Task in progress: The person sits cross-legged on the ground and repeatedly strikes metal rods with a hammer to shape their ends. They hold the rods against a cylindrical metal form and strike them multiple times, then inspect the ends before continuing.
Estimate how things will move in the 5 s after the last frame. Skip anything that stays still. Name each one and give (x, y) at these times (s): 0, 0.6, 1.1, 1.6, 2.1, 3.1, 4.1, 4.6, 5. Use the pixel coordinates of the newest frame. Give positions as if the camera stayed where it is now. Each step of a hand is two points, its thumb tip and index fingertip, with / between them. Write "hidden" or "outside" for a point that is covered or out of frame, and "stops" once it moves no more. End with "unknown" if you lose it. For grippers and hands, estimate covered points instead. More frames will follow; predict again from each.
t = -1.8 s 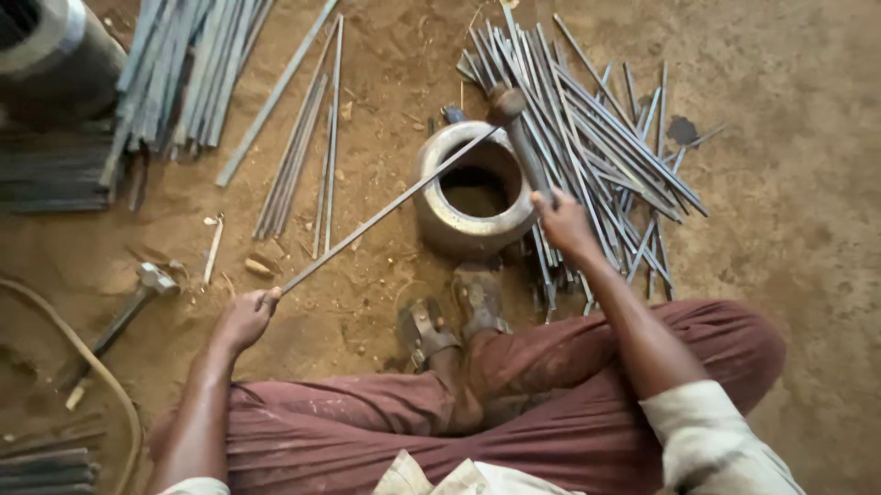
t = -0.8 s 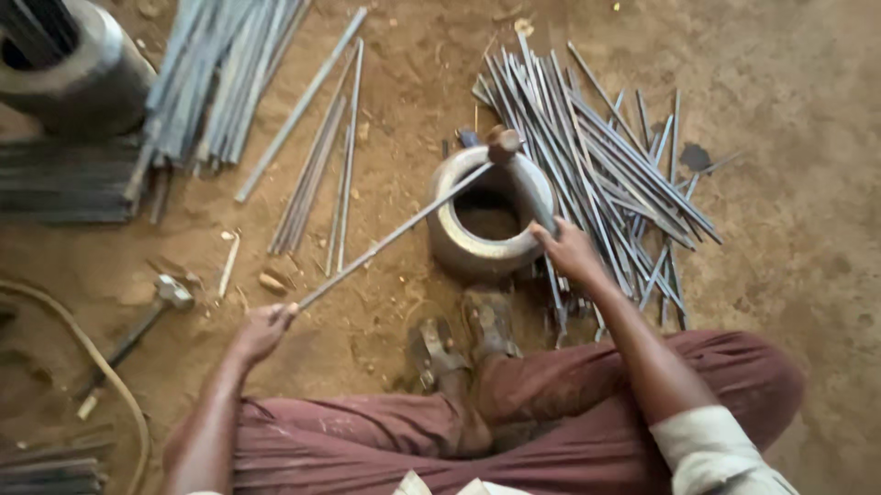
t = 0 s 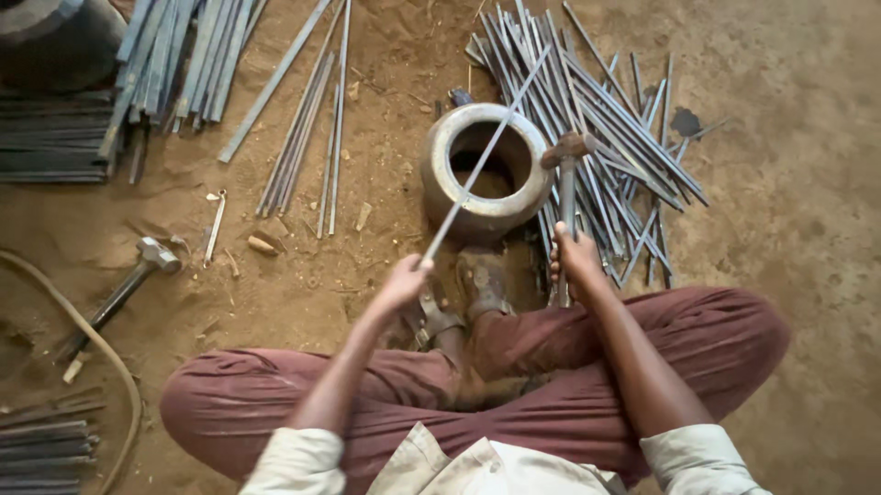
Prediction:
thin square steel rod: (482, 162) (494, 181) (492, 175) (492, 189) (492, 181) (494, 188) (482, 162) (395, 194) (389, 199)
rusty-headed hammer with steel pipe handle: (567, 213) (555, 205) (554, 199) (553, 208) (553, 202) (553, 199) (555, 206) (554, 206) (572, 193)
left hand: (431, 262)/(429, 263) (466, 275)/(466, 278) (468, 279)/(467, 280) (469, 273)/(476, 278) (464, 262)/(484, 268) (478, 264)/(480, 270) (398, 261)/(395, 265) (264, 269)/(260, 269) (262, 267)/(250, 275)
right hand: (559, 224)/(557, 240) (537, 229)/(546, 234) (537, 229)/(543, 232) (533, 233)/(541, 237) (534, 224)/(540, 229) (532, 225)/(542, 229) (535, 227)/(545, 232) (534, 223)/(542, 230) (553, 204)/(558, 209)

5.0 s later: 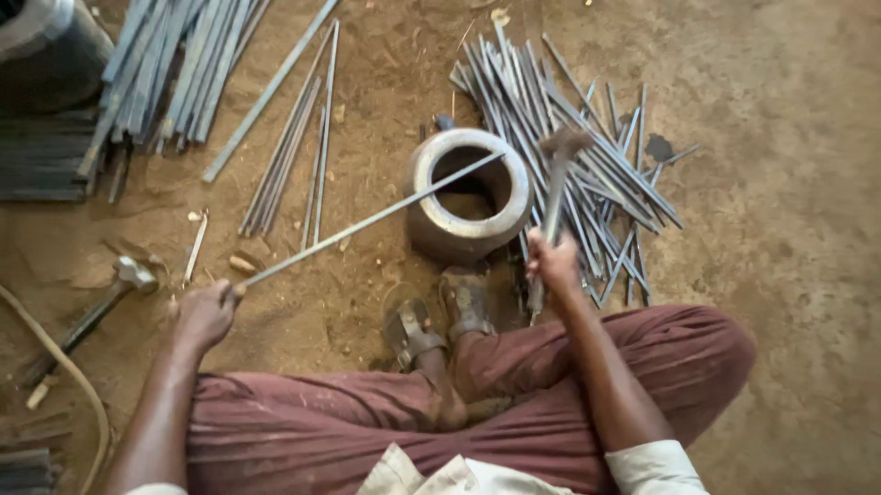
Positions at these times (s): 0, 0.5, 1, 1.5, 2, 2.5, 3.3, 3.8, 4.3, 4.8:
thin square steel rod: (372, 220) (380, 214) (380, 218) (398, 211) (491, 193) (491, 199) (512, 196) (511, 206) (487, 185) (394, 227)
rusty-headed hammer with steel pipe handle: (551, 217) (716, 103) (563, 169) (532, 247) (530, 275) (538, 269) (539, 259) (540, 261) (537, 266) (536, 267)
left hand: (240, 289)/(227, 297) (249, 285)/(237, 296) (252, 277)/(237, 288) (277, 285)/(273, 292) (448, 298)/(449, 299) (458, 306)/(462, 309) (502, 252)/(522, 268) (496, 276)/(509, 284) (407, 297)/(406, 300) (241, 306)/(241, 305)
right hand: (532, 227)/(537, 232) (631, 148)/(640, 136) (546, 195)/(552, 199) (522, 262)/(522, 278) (541, 271)/(525, 283) (545, 266)/(529, 276) stops

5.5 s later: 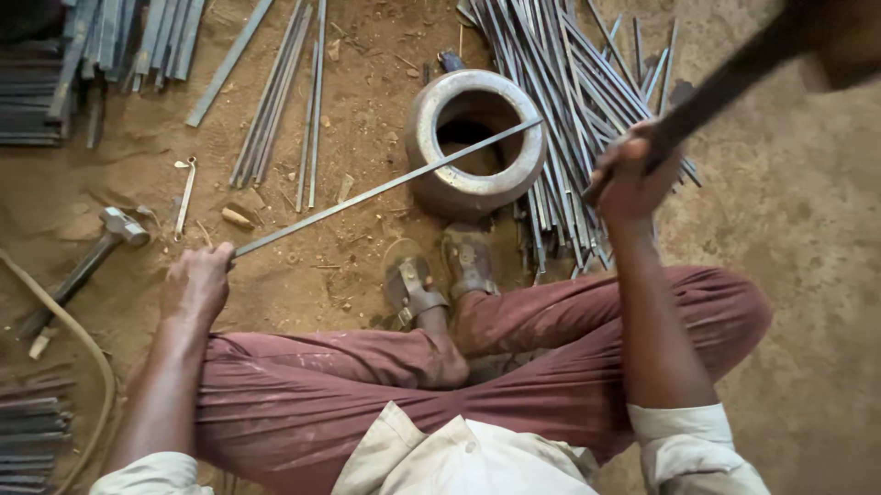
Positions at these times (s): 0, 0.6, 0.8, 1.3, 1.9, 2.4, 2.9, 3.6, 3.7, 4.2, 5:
thin square steel rod: (385, 187) (396, 175) (399, 180) (438, 163) (458, 129) (485, 107) (506, 103) (492, 99) (493, 97) (510, 109) (498, 122)
rusty-headed hammer with steel pipe handle: (716, 85) (667, 94) (586, 131) (602, 112) (617, 110) (511, 143) (562, 143) (539, 215) stops
left hand: (224, 260)/(225, 259) (238, 262)/(240, 261) (246, 258)/(245, 259) (298, 246)/(294, 247) (340, 223)/(340, 220) (380, 210)/(381, 202) (415, 196)/(413, 199) (463, 205)/(455, 212) (473, 206)/(470, 215) (492, 175)/(505, 186) (464, 241)/(473, 246)
right hand: (625, 146)/(627, 141) (604, 162)/(595, 168) (556, 177)/(558, 186) (573, 175)/(568, 183) (576, 167)/(565, 175) (515, 190)/(515, 207) (539, 186)/(538, 192) (526, 231)/(526, 248) (525, 233)/(522, 252) (531, 232)/(525, 248) (533, 228)/(524, 247)

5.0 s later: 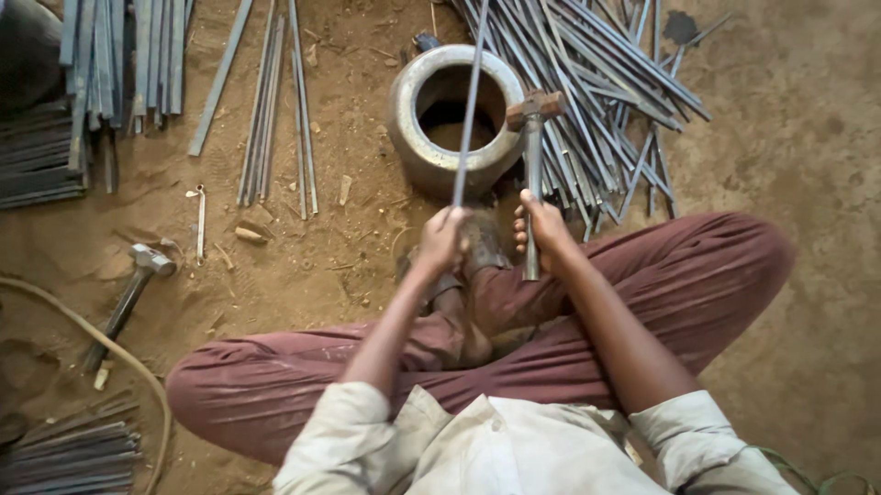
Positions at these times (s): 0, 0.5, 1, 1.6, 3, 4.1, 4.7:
thin square steel rod: (474, 89) (429, 147) (406, 166) (373, 189) (357, 183) (442, 161) (483, 161)
rusty-headed hammer with steel pipe handle: (533, 182) (536, 178) (532, 174) (636, 63) (642, 33) (537, 174) (537, 176)
left hand: (458, 215)/(469, 219) (326, 268)/(323, 279) (335, 236)/(329, 251) (294, 248)/(290, 266) (295, 244)/(286, 256) (412, 249)/(417, 246) (482, 238)/(488, 228)
right hand: (526, 191)/(521, 212) (526, 187)/(521, 208) (527, 186)/(518, 206) (598, 117)/(583, 114) (597, 81)/(593, 61) (533, 196)/(533, 214) (531, 200)/(533, 216)

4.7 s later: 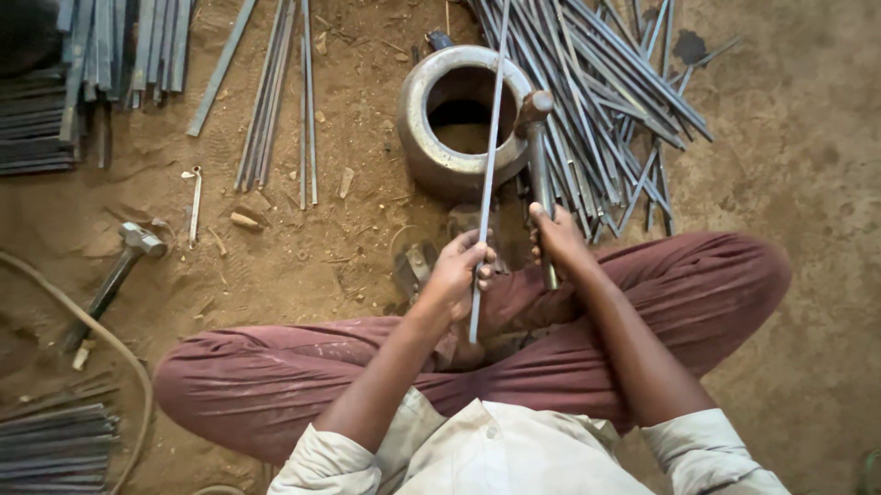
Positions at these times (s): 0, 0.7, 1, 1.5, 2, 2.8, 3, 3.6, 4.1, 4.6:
thin square steel rod: (490, 165) (501, 157) (500, 155) (516, 140) (517, 142) (519, 145) (521, 147) (523, 156) (501, 134) (487, 139)
left hand: (485, 242)/(491, 232) (496, 222)/(517, 214) (494, 217)/(518, 209) (509, 164)/(535, 155) (513, 162)/(536, 150) (515, 161)/(532, 159) (520, 160)/(530, 167) (522, 168)/(538, 169) (500, 165)/(511, 158) (480, 192)/(488, 192)

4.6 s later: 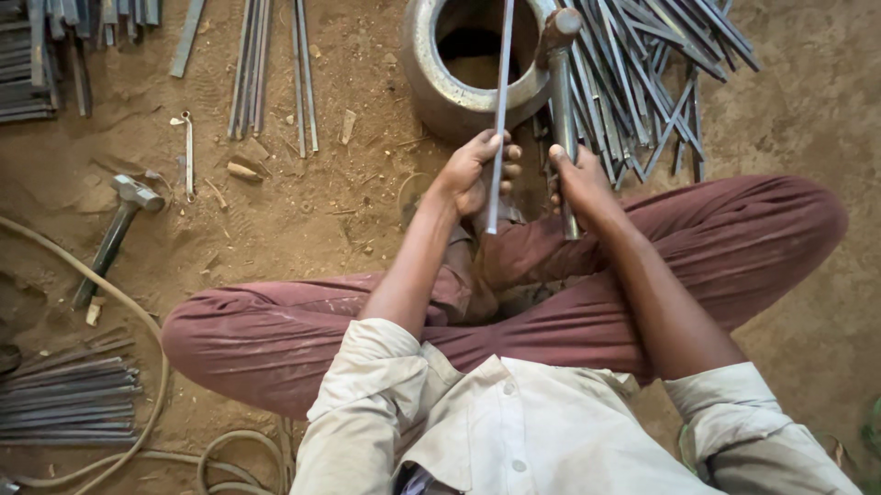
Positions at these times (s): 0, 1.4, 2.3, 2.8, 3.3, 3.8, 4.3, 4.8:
thin square steel rod: (504, 76) (486, 39) (472, 52) (462, 56) (451, 54) (467, 106) (494, 56) (615, 17)
rusty-headed hammer with steel pipe handle: (563, 117) (618, 59) (620, 3) outside (578, 13) (573, 105) (543, 109) (541, 112)
left hand: (495, 137)/(503, 138) (448, 125)/(446, 137) (421, 164)/(419, 170) (404, 179)/(406, 189) (404, 182)/(407, 196) (448, 183)/(468, 185) (491, 119)/(514, 124) (644, 68)/(645, 71)
right hand: (554, 146)/(552, 163) (595, 108)/(585, 117) (583, 52)/(577, 71) (637, 9)/(609, 43) (569, 66)/(571, 98) (559, 128)/(566, 151) (521, 147)/(530, 150) (516, 155)/(546, 148)

